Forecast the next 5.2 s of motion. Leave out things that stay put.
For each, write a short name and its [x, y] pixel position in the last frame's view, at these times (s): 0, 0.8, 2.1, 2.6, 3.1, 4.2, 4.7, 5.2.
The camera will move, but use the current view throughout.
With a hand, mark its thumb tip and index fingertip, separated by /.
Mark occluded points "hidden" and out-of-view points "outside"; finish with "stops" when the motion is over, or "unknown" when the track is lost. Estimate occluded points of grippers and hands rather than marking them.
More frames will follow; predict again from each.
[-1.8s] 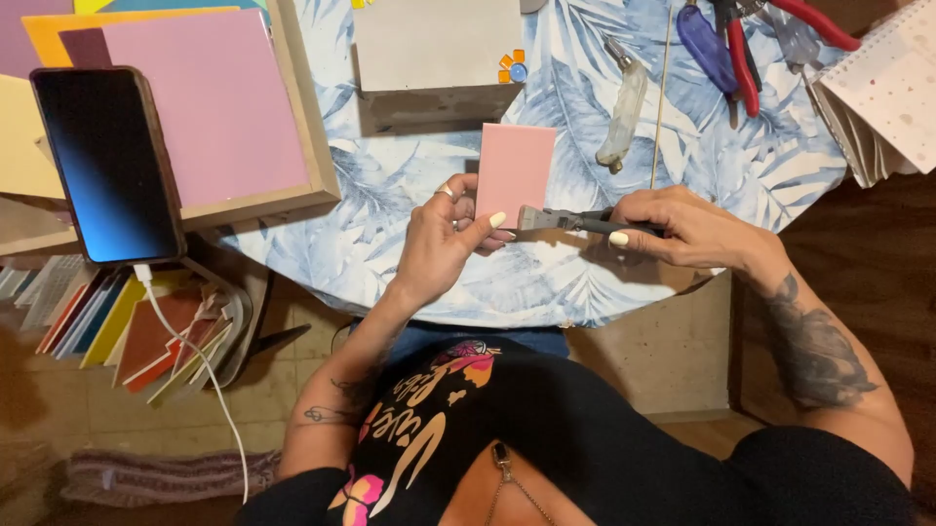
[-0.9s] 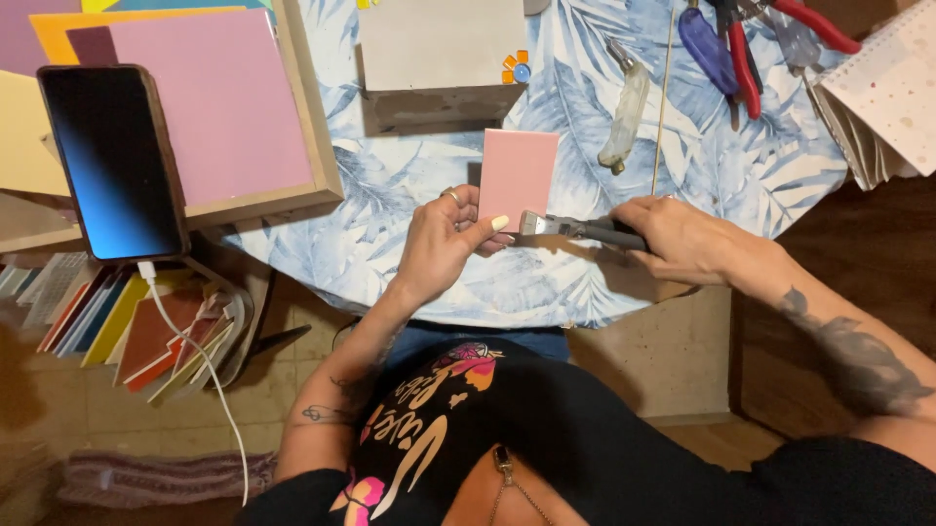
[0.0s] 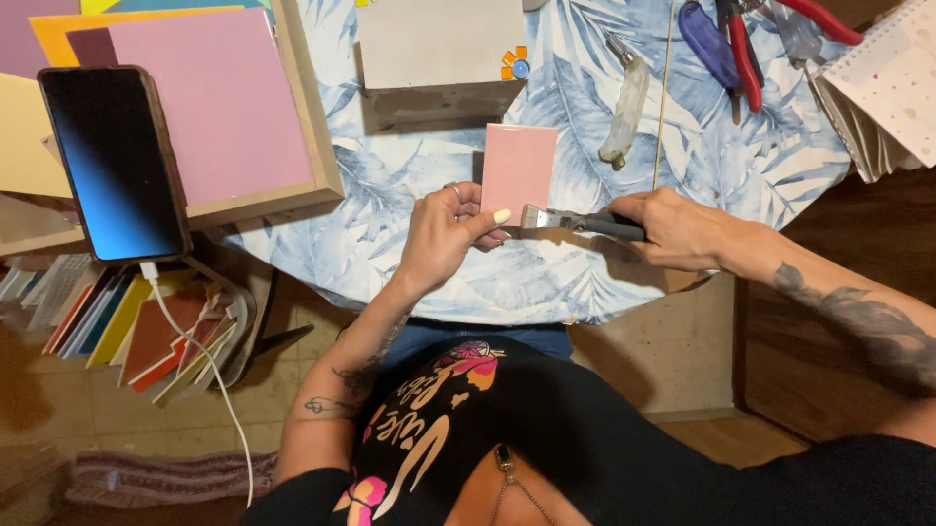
pink rectangular glass sheet: [519, 174] [514, 185] [500, 38] [369, 5] outside stops
narrow pink glass strip: hidden [510, 232] [516, 214] [514, 210] [521, 191] [548, 196] [540, 187] [517, 170]
black-handled pliers: [589, 224] [695, 167] hidden hidden hidden [710, 112] stops
red-handled nippers: [762, 26] [762, 26] [762, 26] [762, 26] [762, 26] outside outside [668, 100]
left hand: [501, 215]/[502, 209] [498, 225]/[494, 215] [510, 216]/[505, 207] [497, 220]/[505, 202] [492, 205]/[506, 177] [543, 215]/[552, 191] [531, 207]/[545, 183] [513, 189]/[514, 171]
right hand: [623, 246]/[625, 241] [709, 193]/[706, 196] outside unknown

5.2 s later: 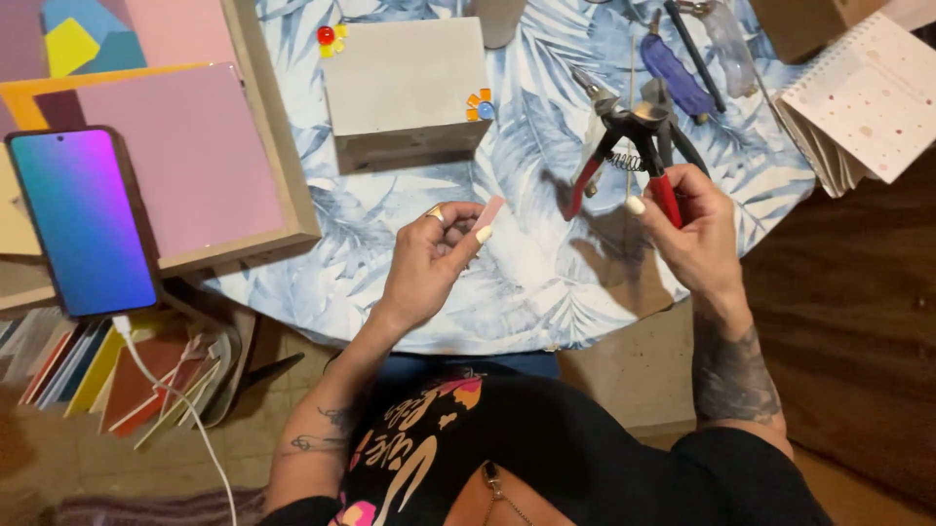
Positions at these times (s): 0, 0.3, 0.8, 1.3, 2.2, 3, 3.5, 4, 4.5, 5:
narrow pink glass strip: [487, 216] [467, 225] [462, 227] [459, 234] stops
red-handled nippers: [629, 143] [609, 138] [553, 202] [542, 215] [540, 219] [538, 219] [538, 217] [536, 206] [529, 214] [527, 215]
left hand: [483, 235]/[484, 216] [479, 229]/[480, 220] [468, 224]/[476, 219] [473, 232]/[480, 231] [471, 232]/[479, 231] [467, 235]/[474, 233] [445, 234]/[457, 230] stops
right hand: [633, 199]/[648, 194] [590, 196]/[594, 175] [581, 227]/[565, 195] [574, 236]/[554, 210] [570, 242]/[549, 213] [568, 242]/[548, 214] [568, 236]/[551, 216] [565, 226]/[553, 204] [563, 235]/[541, 205] [562, 238]/[538, 205]

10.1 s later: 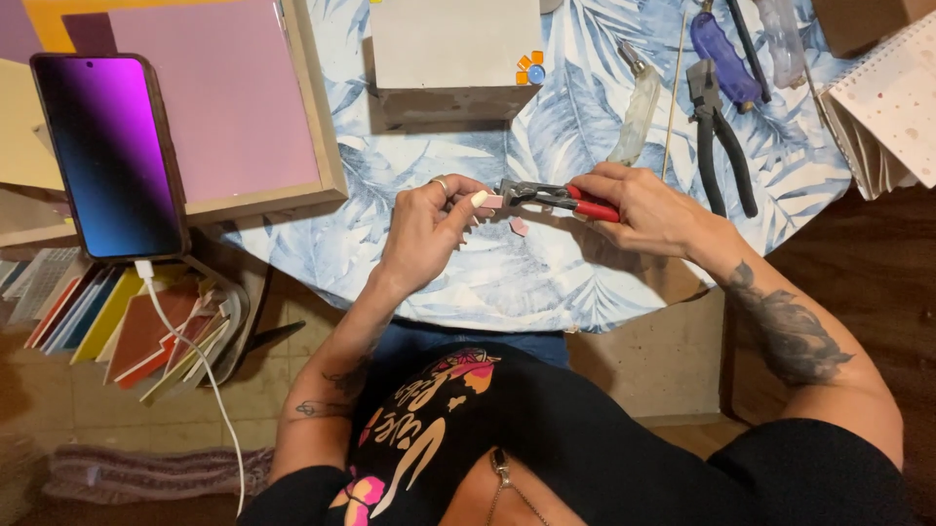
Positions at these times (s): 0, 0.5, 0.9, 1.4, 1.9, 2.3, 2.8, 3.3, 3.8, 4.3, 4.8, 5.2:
left hand: [478, 196]/[488, 195] [476, 196]/[488, 195] [477, 197]/[487, 197] [474, 193]/[486, 193] [486, 200]/[493, 195] [485, 202]/[493, 199] [485, 204]/[490, 199] [475, 195]/[487, 195] [479, 203]/[489, 196] [485, 210]/[490, 192] [496, 213]/[487, 198] [497, 211]/[492, 196]

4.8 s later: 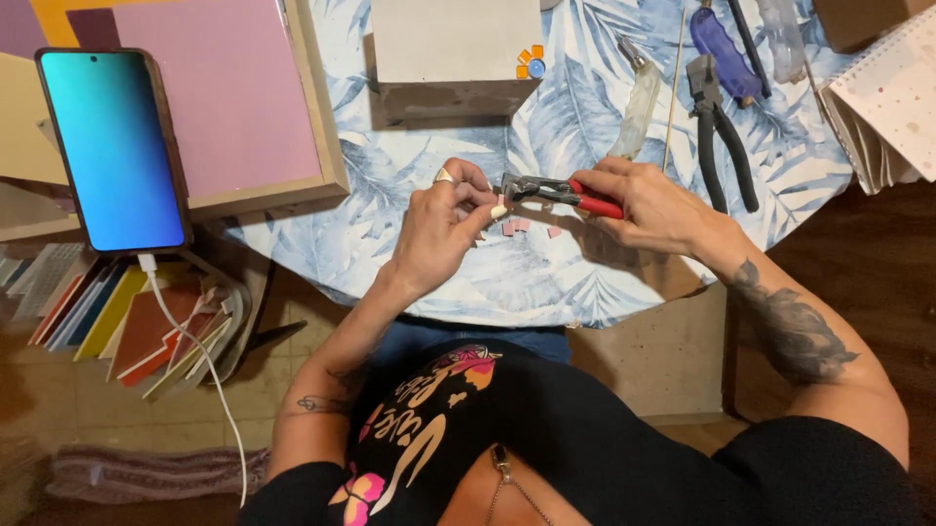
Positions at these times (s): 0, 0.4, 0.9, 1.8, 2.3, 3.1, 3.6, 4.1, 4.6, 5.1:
narrow pink glass strip: [499, 203] [501, 200] [510, 191] [518, 193] [517, 194] stops
red-handled nippers: [560, 193] [565, 191] [581, 185] [577, 196] [576, 196] [577, 199] [577, 200] [574, 203] stops
left hand: [497, 206]/[487, 191] [498, 205]/[492, 189] [502, 194]/[511, 174] [513, 192]/[519, 175] [515, 195]/[521, 179] [511, 186]/[514, 201] [508, 191]/[514, 207] [504, 187]/[508, 210] [502, 188]/[508, 212] [510, 192]/[513, 213]

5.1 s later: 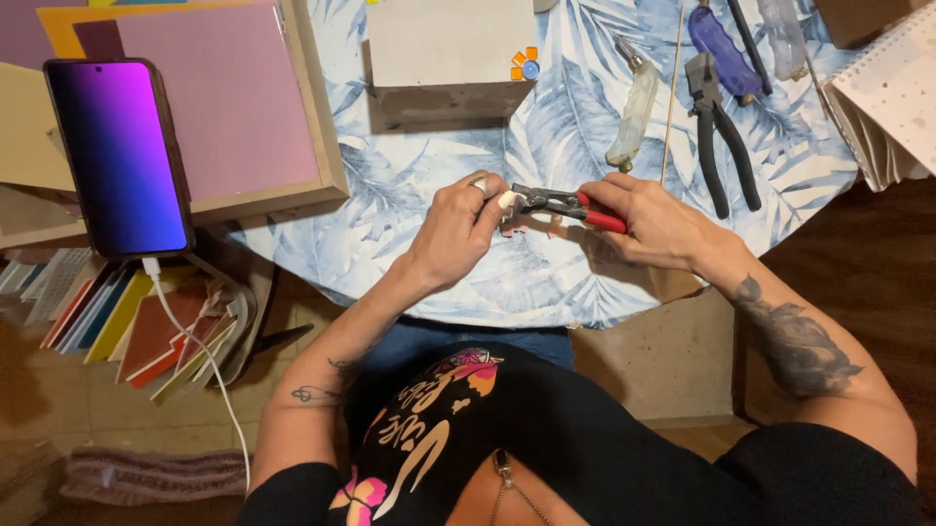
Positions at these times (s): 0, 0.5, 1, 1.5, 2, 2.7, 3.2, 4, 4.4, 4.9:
narrow pink glass strip: [513, 202] hidden hidden hidden hidden hidden [494, 148] [480, 146] [492, 161] hidden
red-handled nippers: [570, 206] [584, 183] [631, 162] [637, 163] [702, 175] [648, 166] [552, 162] [537, 162] [552, 173] [552, 184]
left hand: [505, 192]/[508, 213] [500, 191]/[505, 209] [482, 209]/[490, 218] [516, 198]/[522, 206] [508, 194]/[495, 219] [532, 158]/[538, 184] [483, 143]/[491, 167] [467, 144]/[480, 161] [484, 155]/[488, 180] [491, 155]/[488, 185]
right hand: [599, 232]/[578, 197] [604, 222]/[603, 175] [590, 202]/[631, 164] [586, 199]/[604, 187] [696, 207]/[700, 219] [627, 214]/[629, 177] [577, 183]/[573, 149] [562, 190]/[558, 145] [581, 200]/[571, 157] [573, 221]/[566, 173]

